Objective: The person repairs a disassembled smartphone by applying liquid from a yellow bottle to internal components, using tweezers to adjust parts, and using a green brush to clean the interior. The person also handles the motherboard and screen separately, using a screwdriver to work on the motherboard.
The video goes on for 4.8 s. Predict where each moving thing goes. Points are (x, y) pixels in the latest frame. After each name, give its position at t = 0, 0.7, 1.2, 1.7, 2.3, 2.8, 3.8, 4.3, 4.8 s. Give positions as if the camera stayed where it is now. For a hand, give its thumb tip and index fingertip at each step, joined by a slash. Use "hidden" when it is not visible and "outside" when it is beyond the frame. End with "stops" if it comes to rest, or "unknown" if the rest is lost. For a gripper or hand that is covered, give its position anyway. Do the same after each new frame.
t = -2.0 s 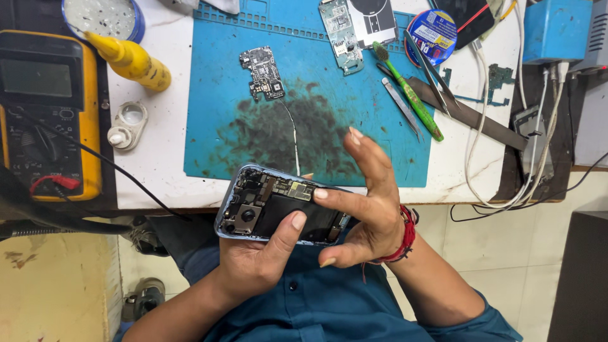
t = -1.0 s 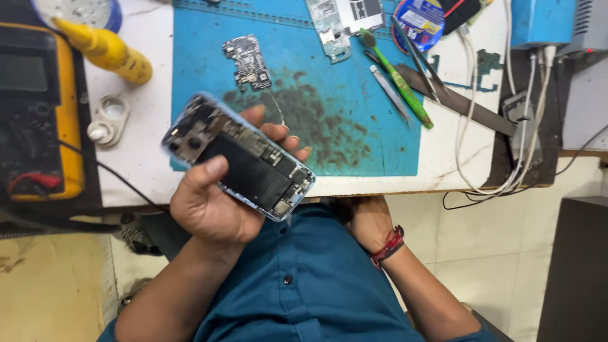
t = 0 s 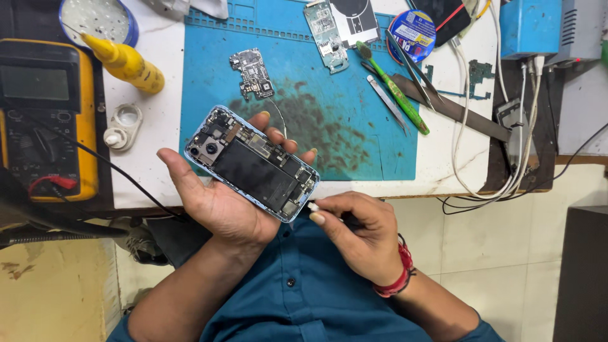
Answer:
opened smartphone: (251, 163) (249, 166) (302, 206) (312, 218) (318, 98) (347, 33) stops
white charging cable: (313, 207) (307, 201) hidden hidden (439, 92) stops
left hand: (154, 156)/(259, 116) (159, 167)/(261, 128) (297, 226)/(298, 166) (301, 210)/(307, 188) (307, 119)/(310, 107) (336, 58)/(335, 55) (336, 59)/(338, 50) stops
right hand: (319, 217)/(320, 204) (310, 208)/(326, 194) (329, 209)/(326, 186) (341, 212)/(337, 198) (345, 133)/(369, 93) (308, 160)/(320, 143) (303, 151)/(308, 140) (302, 150)/(307, 140) unknown

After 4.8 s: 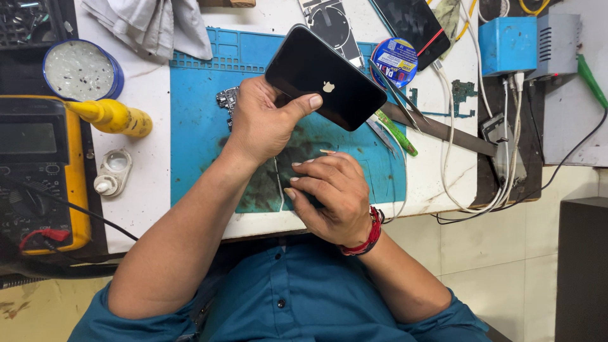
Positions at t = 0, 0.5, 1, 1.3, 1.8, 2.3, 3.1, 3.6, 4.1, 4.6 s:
opened smartphone: (326, 78) (326, 79) (276, 42) (259, 39) (298, 80) (292, 76) (296, 78) stops
small black circuit board: (227, 101) (227, 101) (254, 120) (250, 120) (279, 172) (276, 167) stops
long metal tweezers: (397, 95) (397, 95) (397, 95) (397, 95) (397, 95) (397, 95) (401, 162) (347, 187) (334, 192) (334, 191)
left hand: (318, 99)/(319, 89) (317, 99)/(318, 91) (271, 60)/(267, 54) (260, 57)/(253, 54) (291, 102)/(291, 94) (289, 98)/(288, 91) (292, 101)/(292, 92) stops

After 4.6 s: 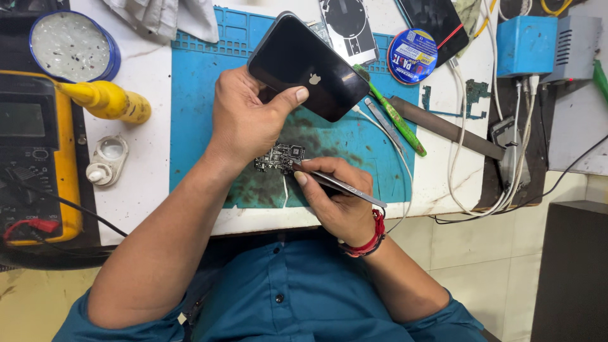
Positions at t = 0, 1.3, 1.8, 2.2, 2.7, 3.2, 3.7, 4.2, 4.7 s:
long metal tweezers: (340, 186) (339, 186) (339, 187) (339, 187) (340, 187) (340, 187) (341, 187) (330, 209) (319, 189)

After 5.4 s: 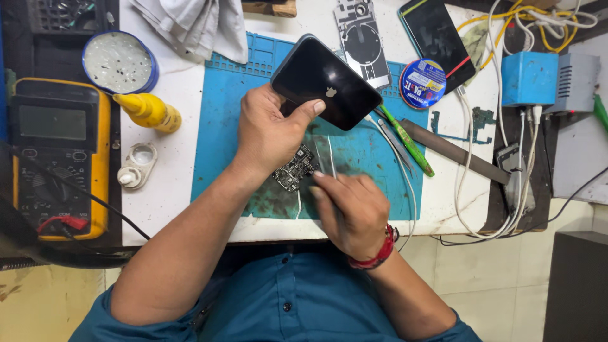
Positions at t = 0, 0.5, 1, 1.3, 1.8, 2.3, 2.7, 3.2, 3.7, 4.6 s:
opened smartphone: (327, 83) (329, 84) (327, 85) (328, 98) (328, 101) (324, 104) (325, 104) (325, 104) (325, 104) (363, 207)
long metal tweezers: (330, 182) (353, 207) (348, 208) (349, 208) (349, 209) (348, 209) (348, 209) (348, 208) (348, 208) (409, 209)
left hand: (321, 103)/(321, 91) (321, 103)/(321, 94) (321, 103)/(319, 98) (323, 115)/(323, 110) (324, 119)/(323, 112) (321, 122)/(320, 114) (322, 123)/(320, 117) (321, 123)/(320, 117) (320, 122)/(320, 118) (345, 173)/(351, 160)
right hand: (319, 190)/(322, 172) (330, 193)/(332, 178) (321, 194)/(324, 185) (321, 194)/(324, 185) (321, 195)/(324, 185) (321, 195)/(323, 186) (323, 195)/(325, 186) (323, 194)/(324, 185) (323, 194)/(325, 185) (384, 199)/(391, 195)

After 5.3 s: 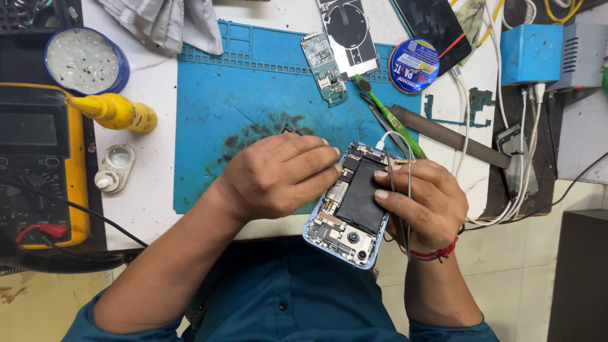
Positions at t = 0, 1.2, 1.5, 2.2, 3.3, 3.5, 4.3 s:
opened smartphone: (350, 205) (307, 52) (309, 57) stops
long metal tweezers: (399, 207) (359, 191) (353, 189) (335, 194) (334, 198) (334, 198) (339, 183)
left hand: (327, 177)/(332, 168) (321, 92)/(321, 74) (322, 95)/(320, 83) stops
right hand: (371, 199)/(380, 191) (327, 187)/(347, 168) (333, 190)/(339, 166) (311, 191)/(324, 165) (298, 179)/(302, 167) (292, 183)/(296, 174) (298, 173)/(299, 164)

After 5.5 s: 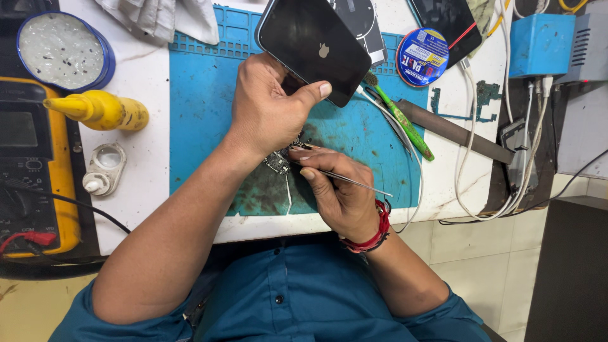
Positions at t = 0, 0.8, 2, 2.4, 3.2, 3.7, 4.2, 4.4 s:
long metal tweezers: (345, 178) (337, 151) (350, 140) stops
green-handled soldering iron: hidden hidden (469, 208) (339, 206) (334, 204) (337, 203) (345, 205) (345, 208)
left hand: (326, 84)/(325, 73) (324, 82)/(322, 65) (323, 76)/(321, 51) (321, 78)/(321, 55) (320, 77)/(319, 58) (322, 78)/(322, 57) (321, 77)/(320, 60) (322, 75)/(318, 65)
right hand: (303, 170)/(303, 160) (331, 161)/(341, 158) (470, 191)/(473, 178) (324, 187)/(333, 181) (320, 184)/(328, 180) stops

